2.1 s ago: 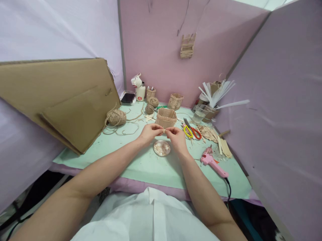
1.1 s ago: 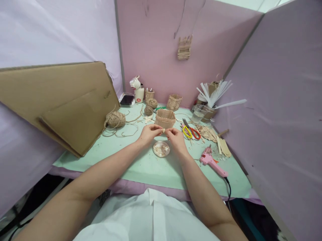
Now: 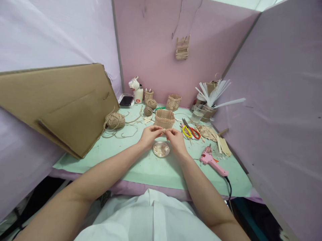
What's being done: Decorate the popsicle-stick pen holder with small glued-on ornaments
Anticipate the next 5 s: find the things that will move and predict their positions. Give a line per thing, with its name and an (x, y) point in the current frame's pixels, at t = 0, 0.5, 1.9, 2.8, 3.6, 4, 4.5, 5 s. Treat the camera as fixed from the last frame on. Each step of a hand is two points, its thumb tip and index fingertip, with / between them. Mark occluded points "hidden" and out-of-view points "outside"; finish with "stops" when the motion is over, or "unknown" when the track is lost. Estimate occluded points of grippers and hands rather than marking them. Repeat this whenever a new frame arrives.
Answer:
left hand: (165, 130)/(163, 129) (165, 129)/(162, 129) (164, 136)/(163, 136) (163, 134)/(162, 135) (165, 134)/(162, 135) (159, 125)/(157, 127) (165, 132)/(164, 132) (163, 128)/(162, 130)
right hand: (166, 131)/(164, 133) (168, 130)/(173, 128) (164, 136)/(170, 131) (164, 137)/(170, 130) (165, 135)/(171, 129) (167, 133)/(174, 129) stops

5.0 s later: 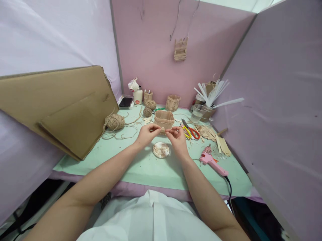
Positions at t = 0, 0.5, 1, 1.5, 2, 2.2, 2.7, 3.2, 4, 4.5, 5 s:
small wooden ornament: (163, 130) (167, 136) (167, 133) (166, 134) (166, 133) (166, 133) (168, 133) (167, 133) stops
left hand: (163, 129)/(161, 131) (162, 138)/(164, 138) (162, 136)/(166, 135) (166, 133)/(165, 135) (164, 134)/(164, 137) (165, 135)/(164, 138) (166, 136)/(166, 134) (166, 134)/(168, 133) (166, 135)/(165, 137) (164, 133)/(164, 135) (166, 133)/(164, 134)
right hand: (167, 132)/(173, 129) (168, 133)/(171, 129) (168, 132)/(171, 129) (169, 131)/(172, 129) (168, 133)/(171, 129) (167, 135)/(171, 129) (171, 132)/(177, 127) (168, 133)/(174, 129) (174, 131)/(176, 125) (167, 133)/(171, 128) (168, 132)/(173, 128)

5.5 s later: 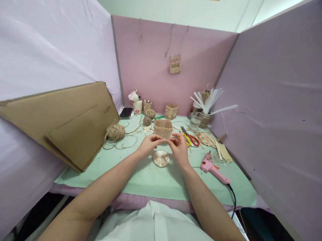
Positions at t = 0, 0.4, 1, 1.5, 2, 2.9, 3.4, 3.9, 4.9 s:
small wooden ornament: (165, 140) (165, 139) (164, 142) (164, 141) (165, 141) (167, 135) (165, 131) stops
left hand: (164, 140)/(163, 141) (163, 139)/(162, 138) (161, 141)/(163, 142) (164, 140)/(162, 141) (159, 139)/(157, 137) (163, 138)/(152, 119) (165, 134)/(154, 122) (164, 133)/(153, 124) (163, 130)/(154, 123)
right hand: (168, 139)/(173, 135) (169, 141)/(171, 139) (169, 144)/(167, 142) (166, 142)/(169, 137) (167, 141)/(172, 137) (168, 135)/(175, 129) (166, 131)/(175, 121) (166, 131)/(173, 121) (166, 133)/(169, 126)

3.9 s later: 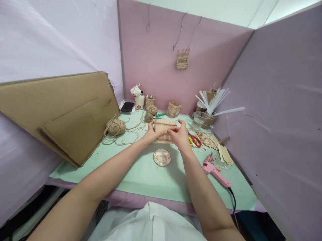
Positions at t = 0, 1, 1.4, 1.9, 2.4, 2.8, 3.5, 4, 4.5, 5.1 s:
small wooden ornament: (167, 131) (166, 131) (167, 131) (167, 131) (168, 132) (167, 133) (167, 130) (166, 131) (187, 126) (176, 132)
left hand: (166, 131)/(155, 121) (166, 128)/(156, 120) (166, 130)/(157, 118) (165, 128)/(158, 120) (164, 127)/(163, 123) (164, 127)/(162, 123) (164, 127)/(159, 122) (165, 128)/(160, 122) unknown
right hand: (169, 130)/(177, 119) (169, 132)/(173, 125) (170, 133)/(173, 125) (169, 133)/(172, 127) (171, 132)/(180, 123) (169, 134)/(178, 123) (170, 132)/(171, 129) (169, 132)/(167, 131) (190, 128)/(190, 127) (177, 133)/(175, 132)

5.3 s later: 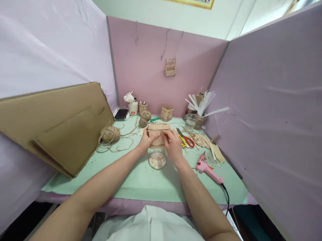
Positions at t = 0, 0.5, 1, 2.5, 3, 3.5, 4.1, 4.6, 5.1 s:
small wooden ornament: (162, 133) (163, 139) (166, 151) (166, 149) stops
left hand: (160, 134)/(152, 127) (162, 141)/(153, 127) (156, 135)/(147, 121) (167, 149)/(166, 153) (169, 150)/(166, 153) (168, 149)/(165, 152) (168, 151)/(166, 155) (169, 150)/(166, 153) (165, 150)/(165, 152)
right hand: (165, 135)/(162, 133) (165, 138)/(162, 139) (167, 150)/(166, 152) (168, 149)/(165, 148) (168, 148)/(169, 152) (169, 146)/(168, 151) (169, 147)/(165, 146) (170, 145)/(167, 146) (168, 149)/(165, 149)

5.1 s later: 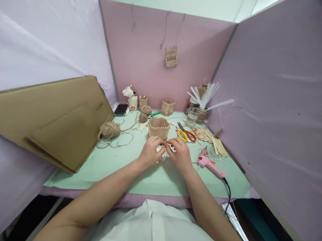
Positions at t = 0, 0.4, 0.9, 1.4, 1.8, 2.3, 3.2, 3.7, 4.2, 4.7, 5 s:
small wooden ornament: (166, 143) (166, 144) (166, 145) (164, 142) (162, 138) (153, 138) (148, 143) stops
pink hot glue gun: (208, 164) (208, 164) (208, 164) (208, 164) (208, 164) (206, 151) (179, 156) stops
left hand: (165, 145)/(165, 147) (165, 147)/(167, 148) (165, 147)/(166, 149) (165, 143)/(163, 145) (164, 139)/(162, 140) (155, 139)/(152, 143) (151, 147)/(150, 152) stops
right hand: (168, 144)/(165, 144) (169, 145)/(166, 146) (170, 146)/(169, 149) (182, 142)/(180, 148) (209, 163)/(212, 156) (206, 155)/(204, 154) (182, 158)/(171, 165) (182, 158)/(172, 165) (182, 159)/(173, 166) stops

